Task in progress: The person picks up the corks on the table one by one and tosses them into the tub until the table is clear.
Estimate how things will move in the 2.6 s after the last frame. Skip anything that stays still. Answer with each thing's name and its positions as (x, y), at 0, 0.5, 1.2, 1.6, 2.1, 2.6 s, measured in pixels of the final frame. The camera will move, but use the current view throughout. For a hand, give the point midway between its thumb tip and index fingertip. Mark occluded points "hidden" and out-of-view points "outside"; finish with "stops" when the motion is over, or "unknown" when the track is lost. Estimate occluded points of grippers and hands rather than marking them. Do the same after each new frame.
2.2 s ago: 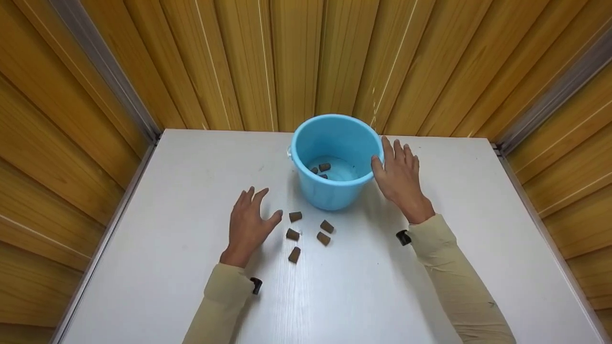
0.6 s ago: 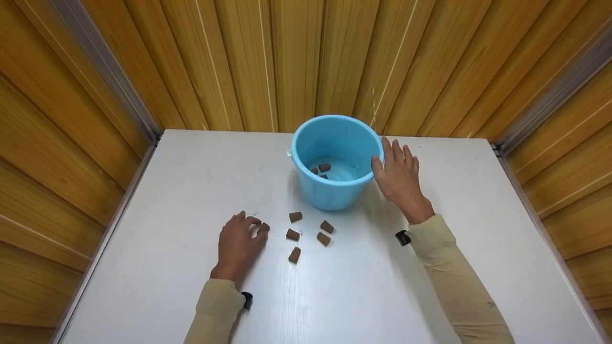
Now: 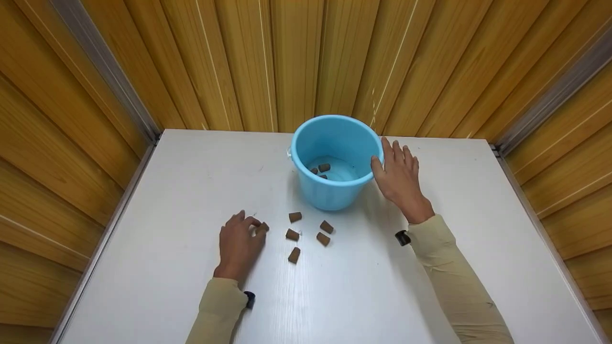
small brown cork: (263, 227) (264, 225) (265, 212) (267, 200) (272, 190) (278, 180)
left hand: (268, 231) (269, 227) (269, 215) (270, 205) (275, 194) (282, 183)

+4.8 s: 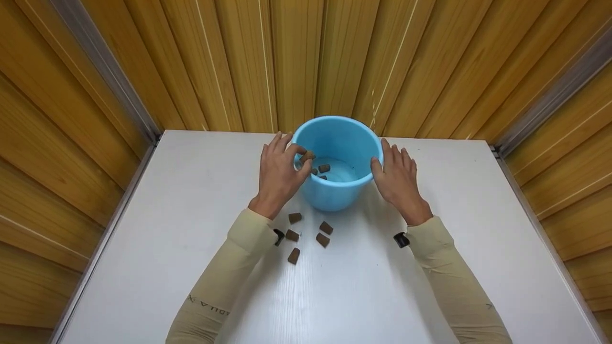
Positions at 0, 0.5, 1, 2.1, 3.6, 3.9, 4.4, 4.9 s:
left hand: (312, 159) (313, 159) (313, 160) (312, 161) (294, 168) (290, 173) (287, 186) (288, 204)

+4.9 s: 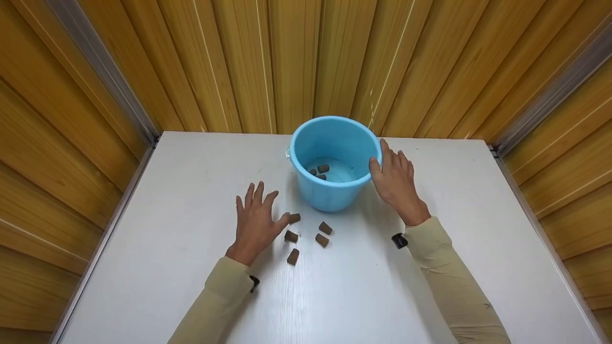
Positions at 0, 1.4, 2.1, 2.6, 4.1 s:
small brown cork: (291, 237) (291, 236) (293, 236) (293, 236) (286, 217)
left hand: (288, 205) (291, 236) (294, 235) (293, 237) (288, 221)

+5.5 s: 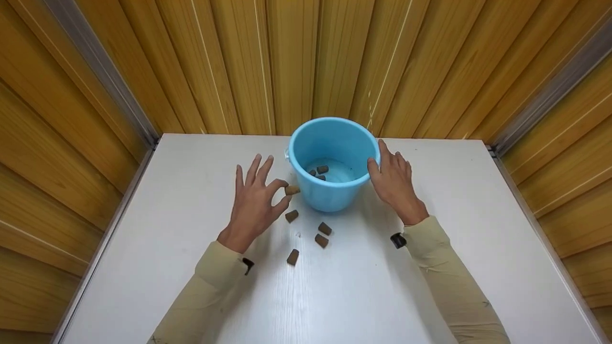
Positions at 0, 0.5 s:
left hand: (293, 194) (302, 184)

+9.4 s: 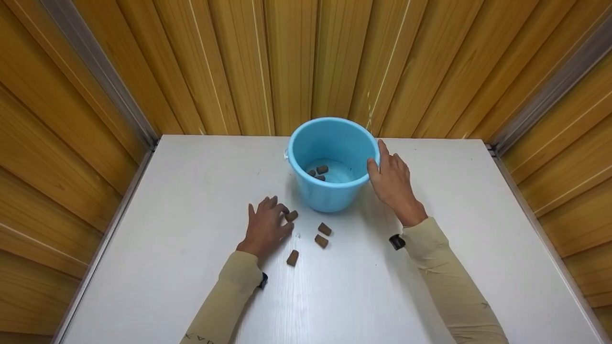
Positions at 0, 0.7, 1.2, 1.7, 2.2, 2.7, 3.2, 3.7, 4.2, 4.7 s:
small brown cork: (292, 216) (291, 216) (286, 216) (281, 208) (280, 202) (281, 196) (283, 189) (282, 180) (284, 175) (289, 169)
left hand: (296, 221) (293, 220) (287, 220) (283, 214) (282, 209) (283, 202) (284, 195) (283, 185) (285, 181) (290, 175)

